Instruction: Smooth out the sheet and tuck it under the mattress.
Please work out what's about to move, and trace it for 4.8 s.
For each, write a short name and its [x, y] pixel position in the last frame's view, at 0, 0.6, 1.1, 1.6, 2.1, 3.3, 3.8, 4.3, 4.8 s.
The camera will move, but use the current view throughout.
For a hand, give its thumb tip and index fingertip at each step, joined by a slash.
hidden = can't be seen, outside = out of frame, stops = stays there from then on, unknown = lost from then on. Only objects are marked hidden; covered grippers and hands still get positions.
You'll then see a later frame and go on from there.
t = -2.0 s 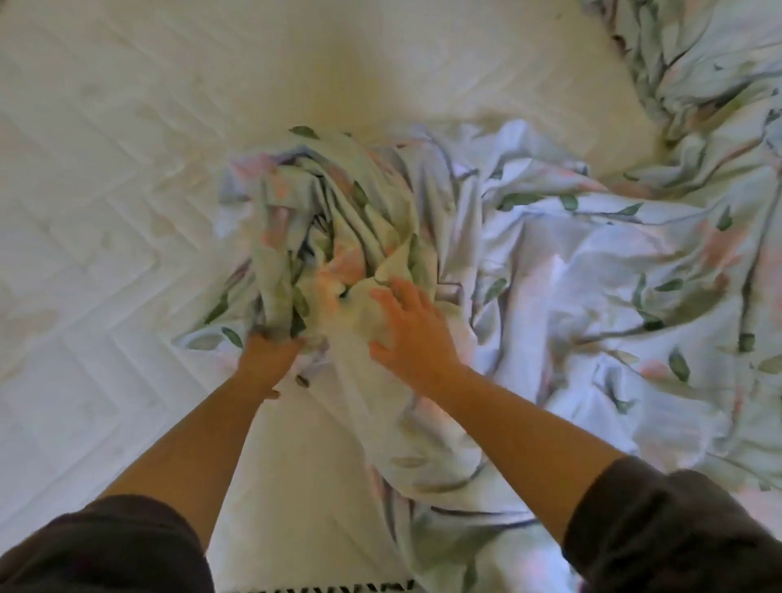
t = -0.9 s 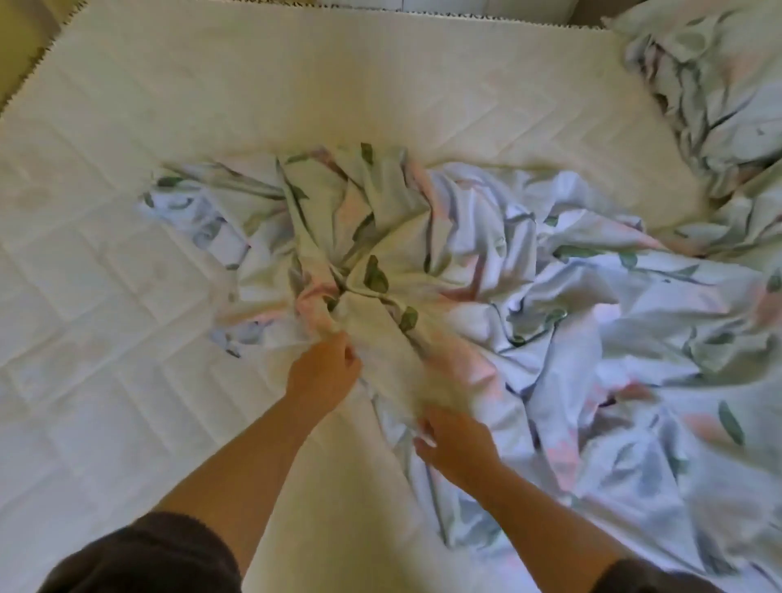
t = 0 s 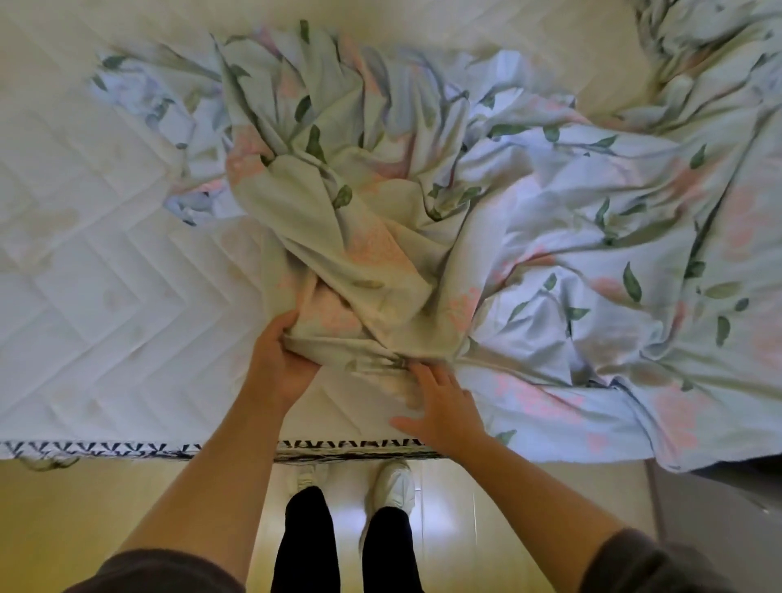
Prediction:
floral bed sheet: [489, 245] [483, 237] [455, 257] [431, 252] [453, 239] [266, 301] [125, 313] [26, 340] [31, 336]
left hand: [302, 313]/[312, 297] [383, 307]/[401, 339] [234, 393]/[236, 391] [223, 381]/[237, 348] [293, 329]/[288, 327] [35, 448]/[50, 434] outside outside outside
right hand: [395, 412]/[405, 376] [445, 361]/[426, 375] [376, 411]/[383, 408] [341, 406]/[335, 413] [394, 426]/[393, 434] [175, 548]/[134, 592] [35, 584]/outside outside outside

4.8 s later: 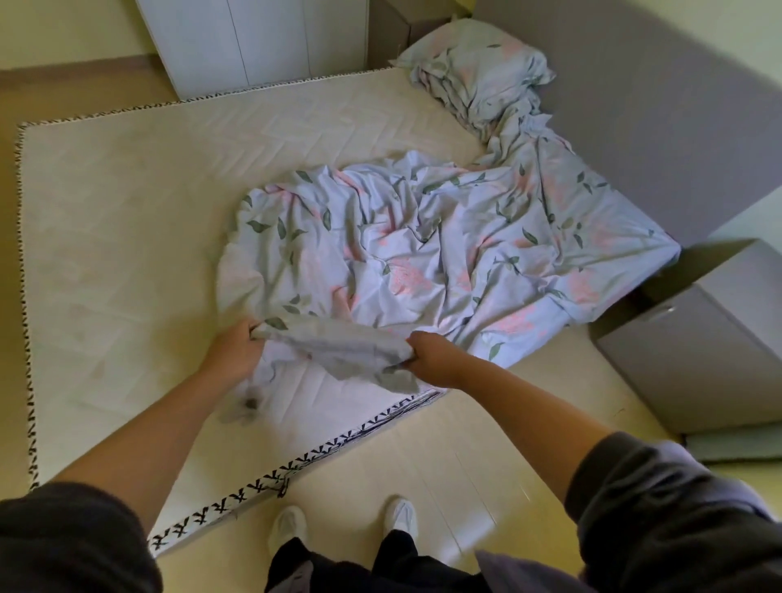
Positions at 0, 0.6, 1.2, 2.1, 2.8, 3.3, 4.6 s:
floral bed sheet: [428, 257] [368, 259] [317, 293] [393, 295] [393, 295] [393, 295] [478, 169]
left hand: [262, 334]/[264, 330] [174, 333]/[184, 332] [16, 528]/[29, 480] [506, 319]/[498, 321] [595, 210]/[592, 216] [556, 173]/[553, 180] [432, 135]/[429, 135]
right hand: [391, 364]/[397, 353] [337, 368]/[339, 368] [248, 441]/[247, 425] [598, 311]/[580, 316] [682, 221]/[664, 226] [622, 172]/[611, 179] [473, 139]/[465, 131]

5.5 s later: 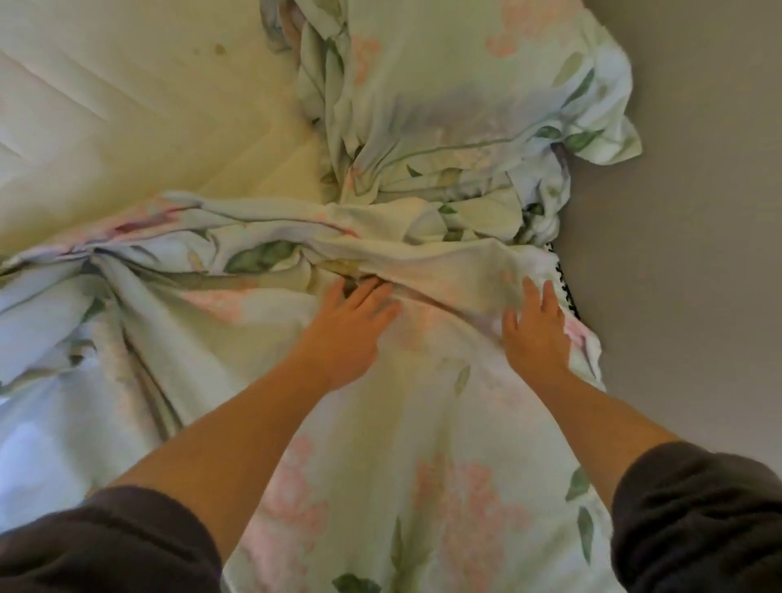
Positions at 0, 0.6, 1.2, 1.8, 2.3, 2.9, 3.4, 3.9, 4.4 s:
floral bed sheet: [330, 403] [529, 395] [547, 398] [534, 397] [521, 397] [519, 397] [522, 420] [499, 413] [430, 355]
floral pillow: [483, 73] [483, 73] [483, 73] [483, 73] [483, 73] [483, 73] [483, 73] [483, 73] [464, 59]
left hand: [376, 334]/[400, 296] [514, 282]/[535, 257] [549, 287]/[549, 255] [537, 310]/[570, 296] [512, 335]/[578, 320] [525, 326]/[578, 316] [511, 338]/[563, 322] [477, 297]/[480, 274] [429, 121]/[367, 100]
right hand: [511, 310]/[528, 281] [561, 334]/[561, 321] [550, 319]/[563, 291] [555, 350]/[574, 336] [548, 359]/[579, 347] [561, 372]/[580, 352] [566, 405]/[592, 389] [546, 392]/[568, 361] [444, 330]/[481, 287]

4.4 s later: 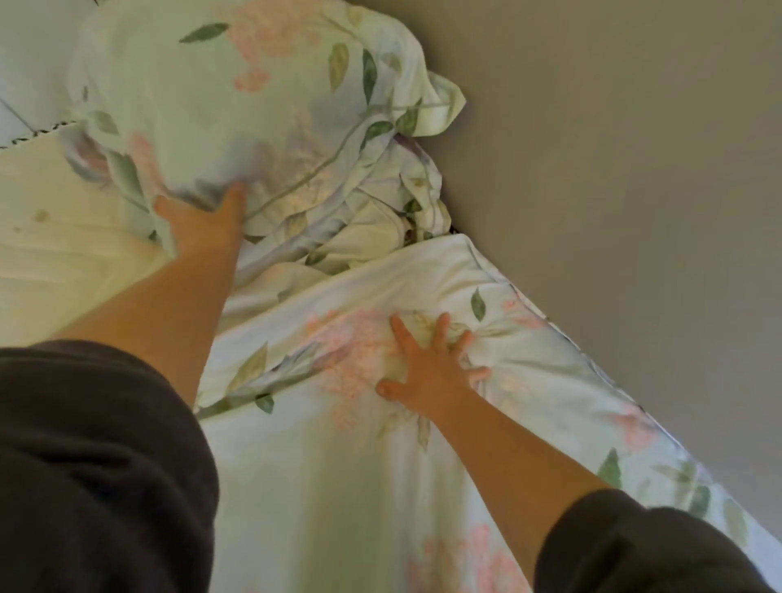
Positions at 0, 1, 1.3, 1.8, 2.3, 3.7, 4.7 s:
floral bed sheet: [354, 428] outside outside outside outside outside outside
floral pillow: [257, 104] [318, 282] [438, 302] outside outside outside outside
left hand: [235, 183]/[169, 194] [170, 290]/[224, 321] [350, 267]/[337, 199] outside outside outside outside
right hand: [377, 380]/[398, 313] [464, 270]/[480, 276] [762, 361]/[719, 334] outside outside outside outside

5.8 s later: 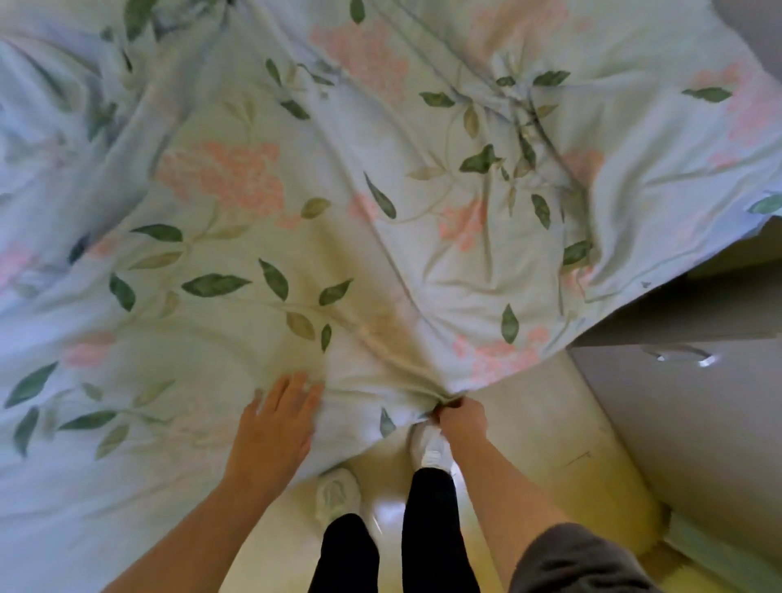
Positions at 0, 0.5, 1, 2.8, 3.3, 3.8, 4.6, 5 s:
floral bed sheet: [269, 257] [241, 254] [253, 236] hidden hidden [119, 160] [218, 181] [200, 234]
left hand: [294, 448]/[303, 404] [277, 421]/[284, 418] [201, 273]/[176, 264] unknown
right hand: [443, 418]/[439, 419] [445, 360]/[446, 360] [344, 231]/[326, 191] unknown

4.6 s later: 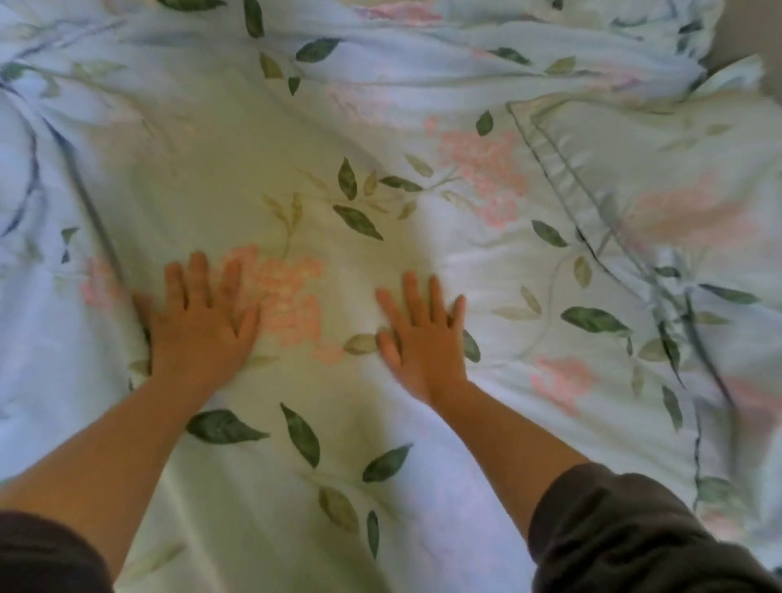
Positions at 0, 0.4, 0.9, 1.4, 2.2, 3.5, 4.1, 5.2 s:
floral bed sheet: [330, 293] [291, 355] [124, 467] [83, 500] outside outside outside hidden
left hand: [256, 302]/[230, 260] [190, 506]/[144, 449] outside outside outside unknown
right hand: [381, 331]/[382, 289] [343, 532]/[327, 472] outside outside outside outside outside outside

